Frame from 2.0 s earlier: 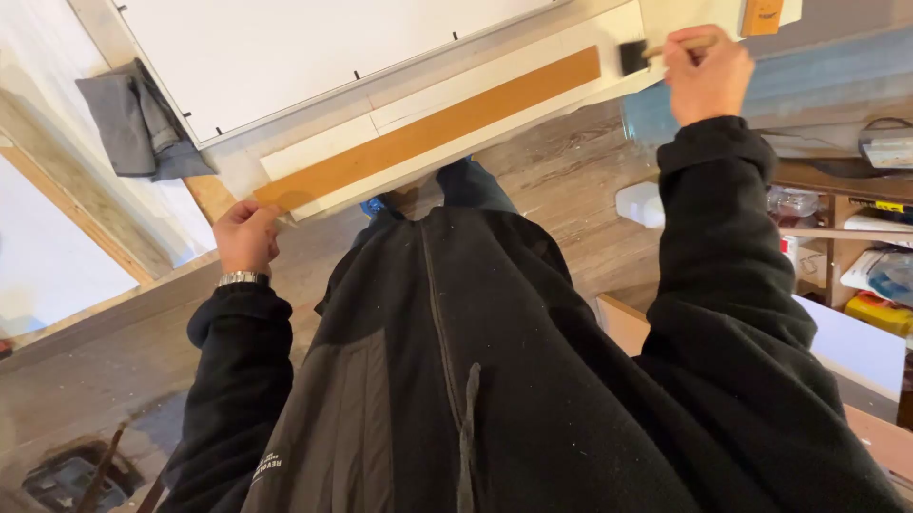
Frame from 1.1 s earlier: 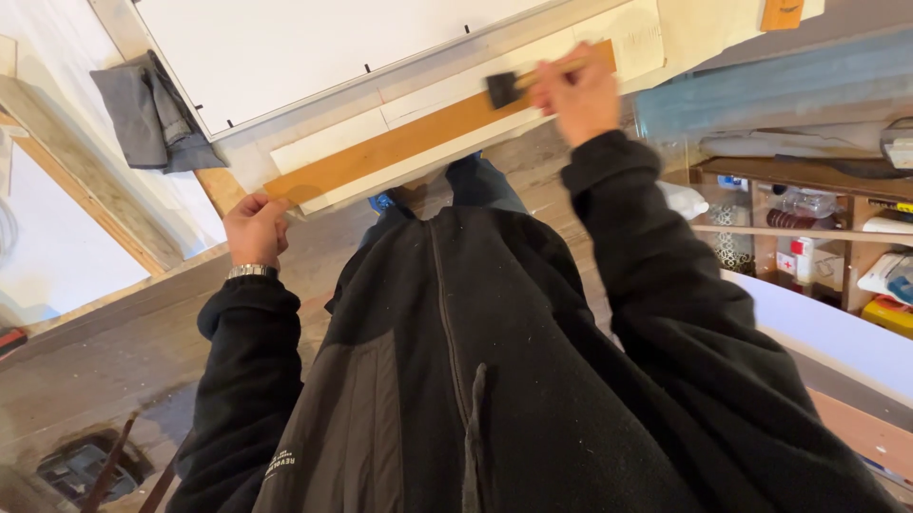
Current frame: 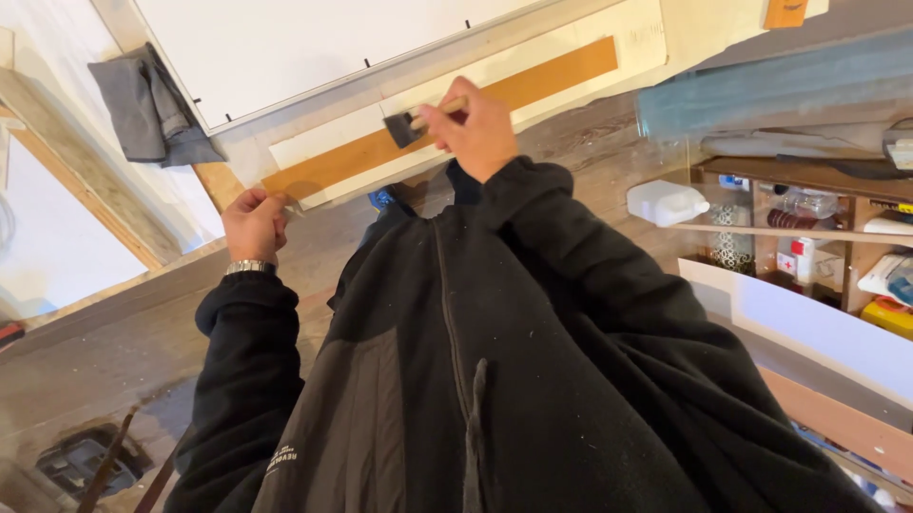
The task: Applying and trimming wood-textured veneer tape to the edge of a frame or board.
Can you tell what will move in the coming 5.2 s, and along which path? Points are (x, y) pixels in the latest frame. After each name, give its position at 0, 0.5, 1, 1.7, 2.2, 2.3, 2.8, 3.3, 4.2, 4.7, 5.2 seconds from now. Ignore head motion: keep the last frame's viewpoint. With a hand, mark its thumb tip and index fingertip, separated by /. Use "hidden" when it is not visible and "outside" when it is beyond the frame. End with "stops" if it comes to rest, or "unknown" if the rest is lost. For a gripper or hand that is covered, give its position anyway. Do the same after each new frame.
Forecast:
wood-textured veneer strip: (442, 120) (440, 128) (441, 124) (453, 129) (462, 129) (468, 122) (459, 119) (440, 106) (374, 9) (370, 5) (369, 2)
foam brush with wooden handle: (419, 121) (687, 33) (696, 32) hidden hidden hidden outside outside outside outside hidden
left hand: (282, 195)/(274, 201) (281, 200)/(271, 201) (282, 200)/(271, 199) (299, 216)/(266, 191) (306, 213)/(293, 207) (304, 215)/(291, 209) (300, 217)/(291, 207) (262, 183)/(255, 177) (184, 84)/(145, 73) (180, 79)/(146, 70) (176, 82)/(150, 76)
right hand: (430, 105)/(452, 115) (712, 14)/(724, 33) (715, 17)/(727, 35) outside (680, 31)/(681, 22) (671, 39)/(668, 31) (653, 48)/(639, 40) (633, 19)/(632, 7) outside outside outside

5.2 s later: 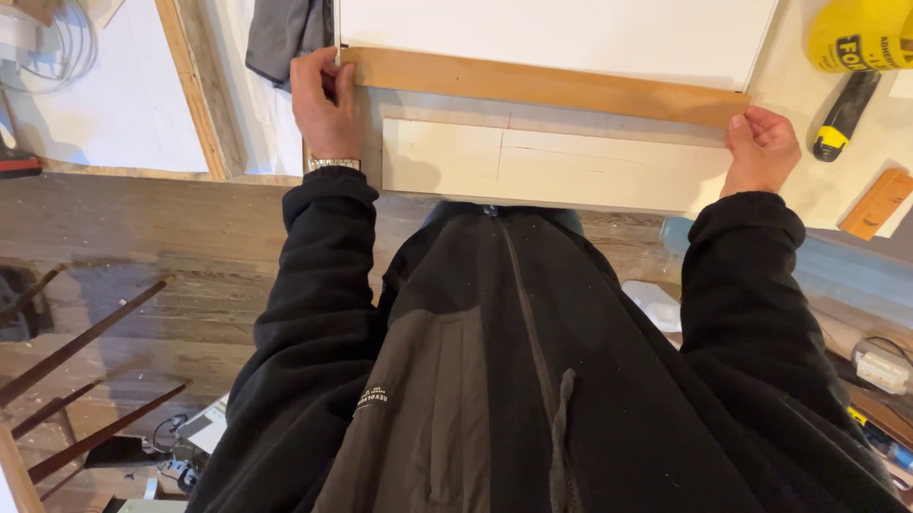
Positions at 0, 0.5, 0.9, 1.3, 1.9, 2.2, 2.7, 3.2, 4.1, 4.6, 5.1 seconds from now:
wood-textured veneer strip: (549, 86) (549, 85) (554, 84) (550, 85) (548, 86) (550, 86) (552, 87) (547, 82) (526, 79) (518, 78) (513, 78)
left hand: (350, 67)/(334, 53) (341, 60)/(312, 35) (397, 119)/(372, 76) (421, 142)/(381, 75) (421, 142)/(379, 80) (423, 140)/(381, 79) (386, 127)/(322, 82) (557, 182)/(552, 111) (511, 142)/(472, 81) (595, 174)/(586, 104) (600, 177)/(599, 112)
right hand: (737, 118)/(747, 113) (739, 119)/(749, 116) (739, 118)/(749, 116) (741, 117)/(754, 112) (742, 113)/(752, 109) (742, 115)/(753, 112) (741, 115)/(751, 113) (735, 108)/(744, 106) (712, 102)/(722, 98) (695, 109)/(711, 101) (682, 108)/(698, 103)

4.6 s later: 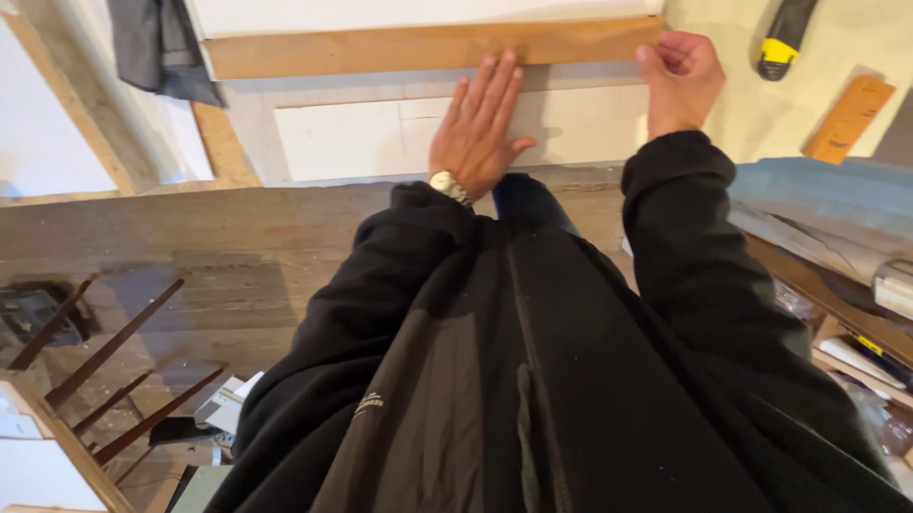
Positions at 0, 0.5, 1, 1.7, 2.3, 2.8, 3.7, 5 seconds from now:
wood-textured veneer strip: (439, 47) (436, 47) (438, 48) (452, 48) (462, 43) (472, 44) (452, 45) (505, 52)
left hand: (537, 143)/(512, 66) (543, 146)/(529, 74) (549, 147)/(539, 76) (585, 150)/(582, 75) (611, 150)/(621, 74) (614, 152)/(627, 75) (549, 142)/(544, 73) (620, 145)/(630, 70)
right hand: (645, 49)/(664, 38) (628, 52)/(646, 44) (622, 56)/(650, 44) (660, 46)/(684, 26) (642, 50)/(670, 16) (643, 51)/(673, 16) (639, 52)/(669, 22) (677, 60)/(703, 39)

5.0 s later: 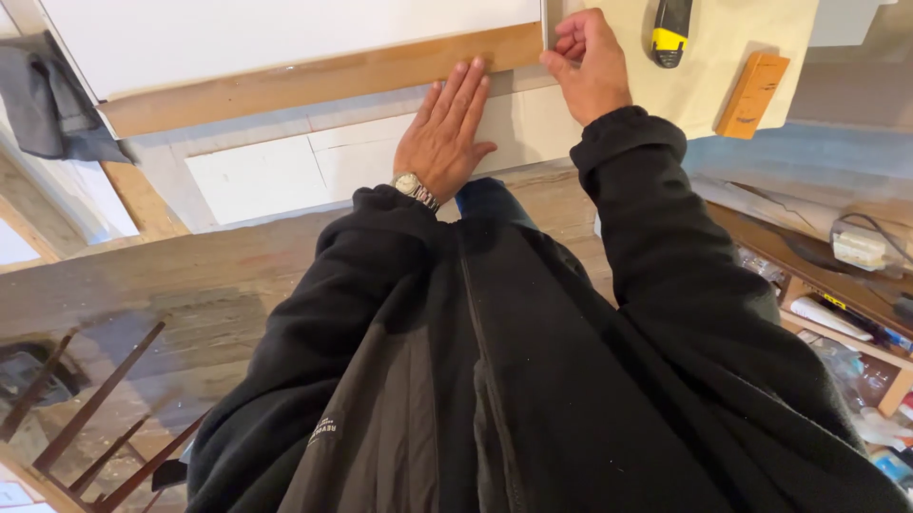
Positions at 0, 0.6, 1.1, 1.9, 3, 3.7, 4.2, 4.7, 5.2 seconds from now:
wood-textured veneer strip: (328, 77) (309, 82) (287, 84) (282, 97) stops
grey cloth: (51, 103) (51, 103) (51, 103) (137, 108) (572, 98) (511, 75) (478, 86) (241, 105) (215, 134)
left hand: (496, 149)/(482, 74) (517, 144)/(502, 67) (280, 158)/(223, 108) (113, 112)/(53, 94) (89, 111)/(91, 103) (191, 93)/(164, 68) (207, 33)/(206, 39) (220, 33)/(223, 43) (203, 29)/(198, 33)
right hand: (544, 56)/(562, 32) (531, 57)/(547, 36) (519, 63)/(526, 53) (423, 126)/(425, 116) (576, 84)/(607, 63) (520, 83)/(520, 61) (493, 77)/(496, 58) (252, 137)/(250, 99) (238, 121)/(228, 113)

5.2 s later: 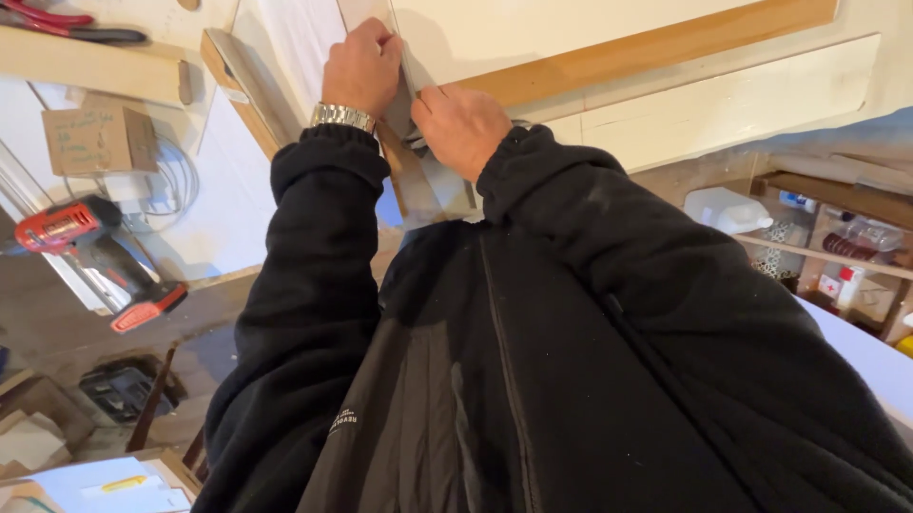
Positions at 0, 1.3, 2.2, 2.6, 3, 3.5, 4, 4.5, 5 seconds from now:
grey cloth: (415, 138) (697, 86) (319, 198) (228, 216) (196, 206) stops
small wooden block: outside outside outside (908, 68) (562, 102) (496, 105) (426, 118) (343, 138) (276, 157)
left hand: (396, 38)/(387, 43) (268, 87)/(263, 94) (319, 193)/(287, 147) (218, 210)/(182, 183) (358, 170)/(313, 112) (356, 150)/(317, 82) (351, 148)/(312, 85) (339, 147)/(311, 113) (329, 149)/(306, 123)
right hand: (435, 124)/(429, 116) (708, 84)/(707, 59) (884, 96)/outside (871, 93)/outside (572, 108)/(572, 82) (535, 100)/(527, 83) (479, 110)/(466, 92) (413, 125)/(396, 107) (358, 142)/(336, 125)

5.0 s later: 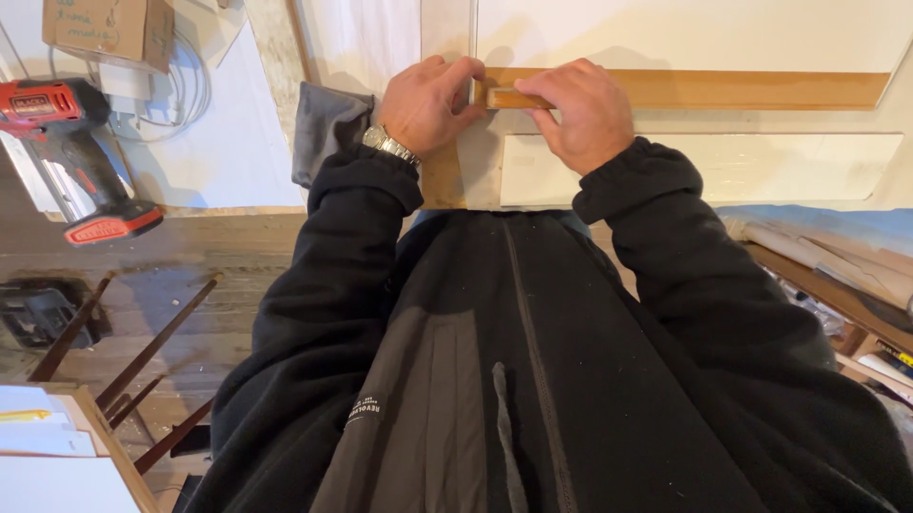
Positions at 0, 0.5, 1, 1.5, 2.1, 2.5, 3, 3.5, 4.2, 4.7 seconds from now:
small wooden block: (522, 98) (509, 101) (546, 60) (552, 80) (515, 81) (513, 81) (534, 76) (556, 82) (562, 82) (578, 79)
left hand: (482, 110)/(475, 77) (487, 112)/(479, 88) (475, 116)/(466, 62) (480, 112)/(489, 42) (486, 110)/(496, 49) (487, 120)/(490, 56) (493, 99)/(512, 53) (503, 102)/(525, 63) (505, 103)/(527, 64) (520, 103)/(546, 61)
right hand: (531, 111)/(523, 87) (519, 112)/(511, 87) (551, 71)/(547, 39) (558, 103)/(551, 53) (518, 103)/(510, 53) (514, 106)/(511, 49) (695, 115)/(764, 49) (745, 121)/(845, 58) (563, 123)/(539, 121) (586, 124)/(566, 117)

